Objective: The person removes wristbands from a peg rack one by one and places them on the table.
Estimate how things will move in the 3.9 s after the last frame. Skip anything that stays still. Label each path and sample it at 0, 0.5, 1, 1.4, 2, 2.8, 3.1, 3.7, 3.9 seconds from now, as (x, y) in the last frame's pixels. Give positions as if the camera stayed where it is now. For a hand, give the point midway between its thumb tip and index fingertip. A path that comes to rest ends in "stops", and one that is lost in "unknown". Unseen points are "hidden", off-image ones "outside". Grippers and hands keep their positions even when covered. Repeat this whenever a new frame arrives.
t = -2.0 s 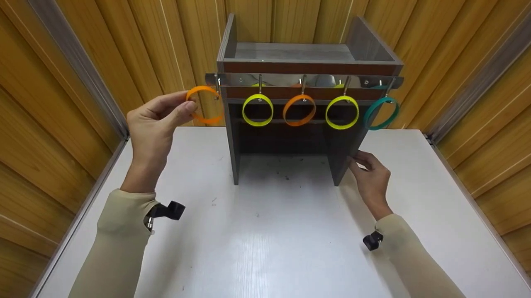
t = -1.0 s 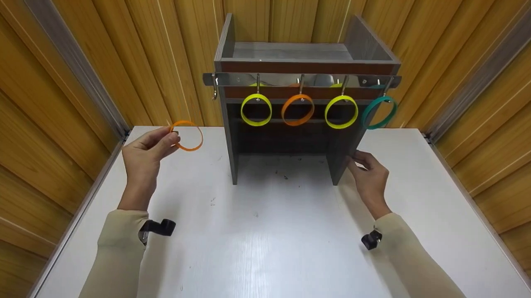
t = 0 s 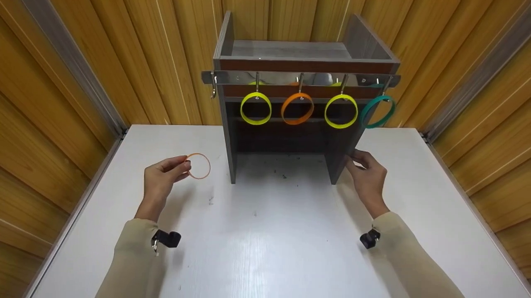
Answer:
orange wristband: (197, 166) (202, 175) (206, 182) (207, 186) stops
left hand: (193, 164) (197, 174) (201, 180) (202, 183) (202, 188) (206, 172) (212, 160) (230, 137) (235, 130)

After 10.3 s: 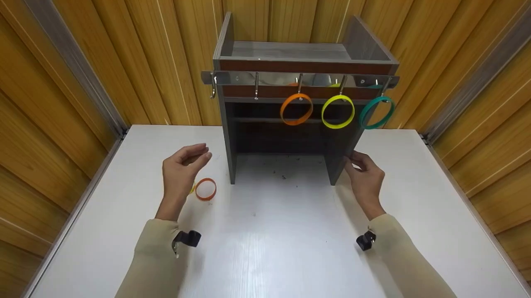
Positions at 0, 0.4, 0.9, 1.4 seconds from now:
left hand: (212, 153) (233, 144) (255, 134) (269, 127)

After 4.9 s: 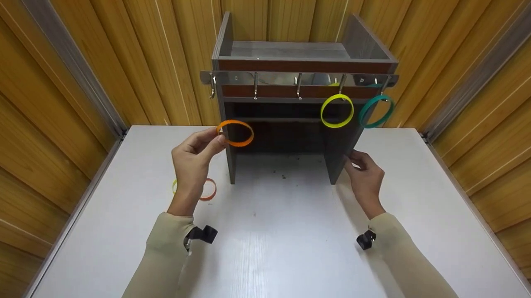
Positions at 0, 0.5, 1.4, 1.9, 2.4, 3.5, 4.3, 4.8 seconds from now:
orange wristband: (236, 133) (206, 145) (170, 163) (161, 169) (157, 176) (161, 185) stops
left hand: (226, 136) (197, 147) (160, 166) (152, 173) (148, 180) (154, 191) (156, 179) (162, 168)

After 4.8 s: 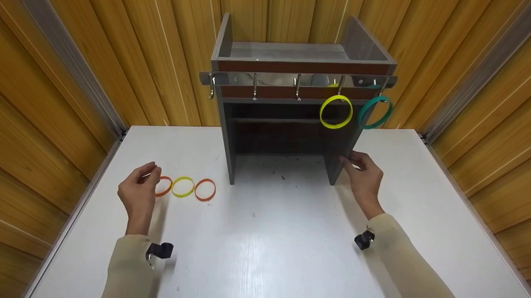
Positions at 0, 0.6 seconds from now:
left hand: (161, 168) (198, 154)

